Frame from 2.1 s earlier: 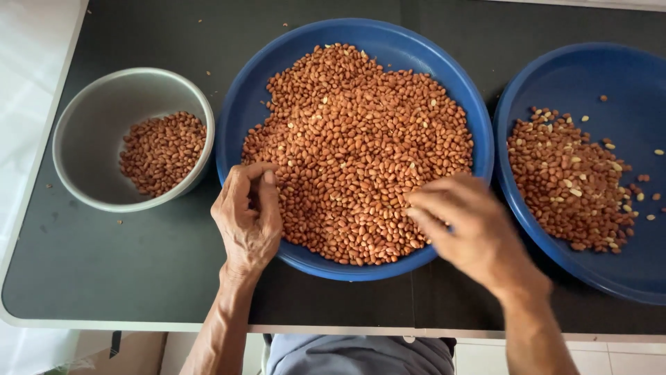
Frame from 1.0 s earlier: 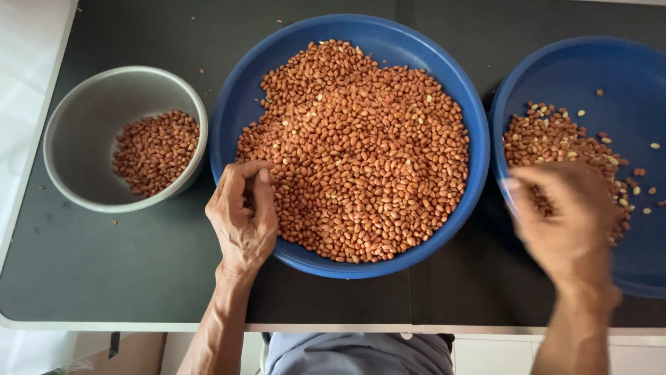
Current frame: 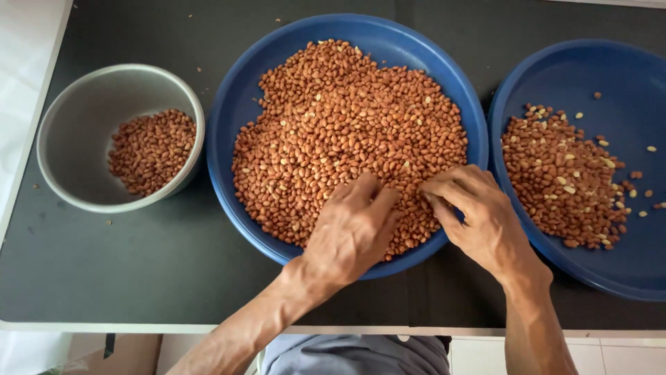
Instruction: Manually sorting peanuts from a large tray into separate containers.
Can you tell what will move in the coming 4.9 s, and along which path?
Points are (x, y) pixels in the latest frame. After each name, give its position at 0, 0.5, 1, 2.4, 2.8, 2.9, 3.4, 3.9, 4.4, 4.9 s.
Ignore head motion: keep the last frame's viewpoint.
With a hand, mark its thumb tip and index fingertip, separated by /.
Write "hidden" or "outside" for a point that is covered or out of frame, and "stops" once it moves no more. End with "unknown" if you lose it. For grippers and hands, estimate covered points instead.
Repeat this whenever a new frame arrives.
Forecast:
left hand: (394, 210)/(389, 206) (397, 199)/(391, 204) (239, 147)/(239, 149) (283, 176)/(287, 175) (283, 177)/(287, 177) (284, 178)/(287, 176) (292, 177)/(292, 176) (387, 218)/(385, 231) (352, 206)/(364, 211) (138, 130)/(153, 139)
right hand: (431, 199)/(423, 190) (436, 199)/(429, 191) (432, 200)/(428, 192) (439, 229)/(440, 215) (409, 233)/(395, 220) (407, 235)/(399, 225) (479, 216)/(475, 203) (480, 203)/(483, 191) (444, 212)/(442, 202) (433, 219)/(430, 208)

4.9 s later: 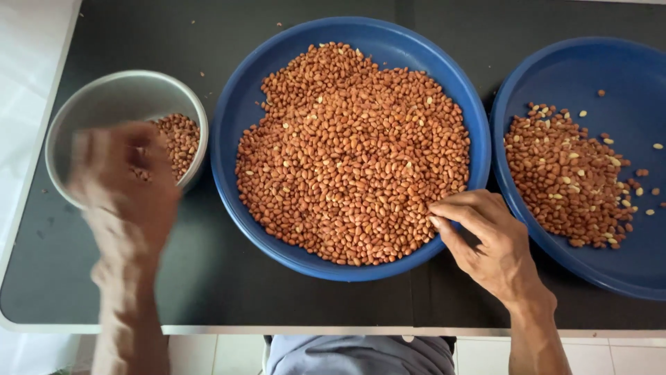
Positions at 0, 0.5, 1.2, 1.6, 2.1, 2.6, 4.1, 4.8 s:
left hand: (142, 133)/(157, 141) (272, 162)/(260, 153) (278, 152)/(261, 154) (271, 153)/(269, 148) (273, 150)/(271, 152) (274, 151)/(274, 155) (274, 156)/(274, 157) (275, 150)/(276, 157)
right hand: (434, 220)/(430, 208) (445, 172)/(444, 156) (417, 149)/(432, 121) (361, 180)/(352, 161) (363, 175)/(351, 170) (355, 173)/(345, 171) (372, 178)/(371, 163) (367, 190)/(362, 191)

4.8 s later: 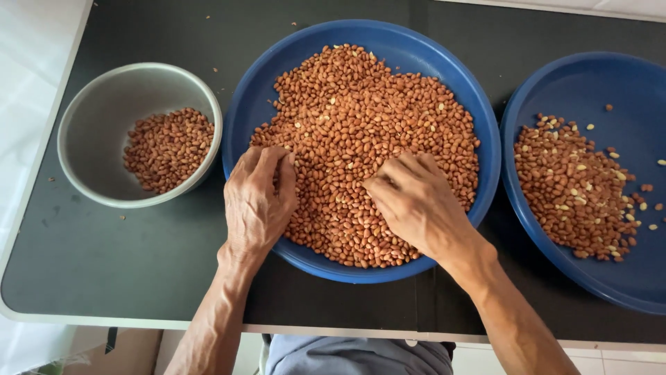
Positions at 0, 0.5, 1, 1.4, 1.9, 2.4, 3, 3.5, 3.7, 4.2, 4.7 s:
right hand: (376, 193)/(371, 195) (481, 182)/(475, 174) (464, 193)/(467, 182) (420, 199)/(416, 186) (403, 190)/(406, 190) (422, 187)/(413, 185) (599, 168)/(627, 162) (419, 201)/(419, 191) (420, 197)/(417, 188) (507, 177)/(506, 166) (443, 221)/(438, 201)

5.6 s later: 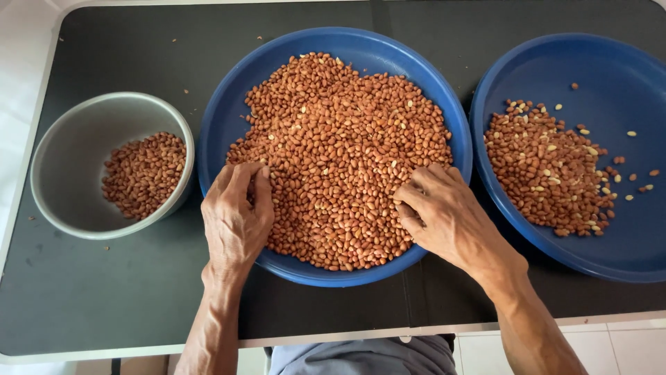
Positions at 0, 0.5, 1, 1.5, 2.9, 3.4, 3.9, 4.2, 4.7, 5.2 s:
left hand: (262, 171)/(264, 173) (262, 166)/(267, 171) (262, 171)/(263, 173) (263, 171)/(263, 173) (284, 197)/(295, 186) (252, 221)/(264, 191) (373, 220)/(386, 217) (289, 210)/(306, 187) (229, 196)/(244, 183) (367, 229)/(358, 237)
right hand: (406, 203)/(406, 207) (400, 208)/(398, 206) (527, 175)/(534, 168) (453, 192)/(453, 188) (427, 199)/(419, 197) (396, 211)/(392, 205) (405, 201)/(396, 202) (403, 206)/(396, 207) (406, 208)/(402, 202) (407, 207)/(404, 201)

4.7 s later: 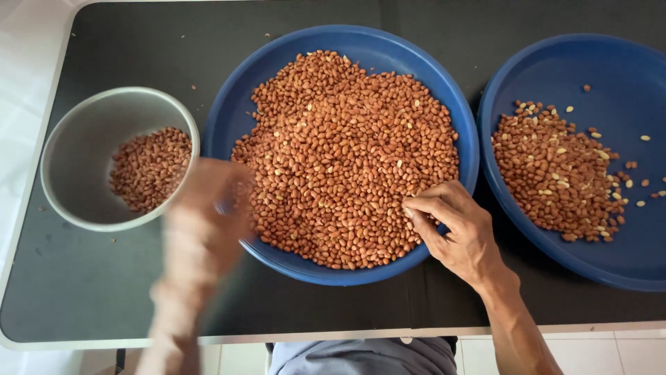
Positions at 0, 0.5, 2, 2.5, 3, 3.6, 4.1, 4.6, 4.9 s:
handful of red-skinned peanuts: hidden hidden hidden hidden hidden hidden (345, 92) (358, 103) (348, 148)
left hand: (233, 192)/(248, 179) (369, 228)/(361, 236) (260, 193)/(265, 187) (254, 193)/(260, 191) (254, 193)/(260, 192) (273, 133)/(261, 119) (317, 70)/(305, 66) (353, 80)/(351, 93) (354, 150)/(360, 125)
right hand: (410, 209)/(406, 203) (411, 208)/(407, 201) (360, 237)/(352, 230) (348, 242)/(340, 245) (412, 227)/(402, 223) (479, 148)/(487, 120) (379, 74)/(383, 64) (372, 62)/(352, 72) (365, 141)/(344, 114)

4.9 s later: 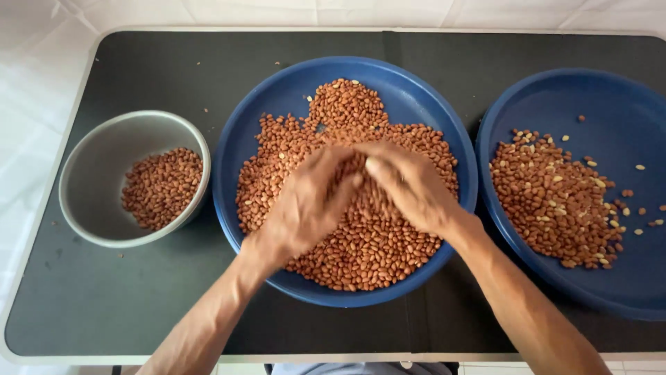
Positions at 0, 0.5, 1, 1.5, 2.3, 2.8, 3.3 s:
handful of red-skinned peanuts: (354, 175) (345, 236) (348, 246) hidden hidden hidden hidden
left hand: (360, 178)/(366, 153) (334, 251)/(340, 223) (267, 225)/(276, 218) (271, 226)/(279, 223) stops
right hand: (369, 169)/(350, 142) (365, 243)/(349, 218) (422, 206)/(414, 191) (367, 264)/(366, 250) (358, 258)/(348, 246) (341, 262)/(336, 265) (510, 203)/(505, 201)

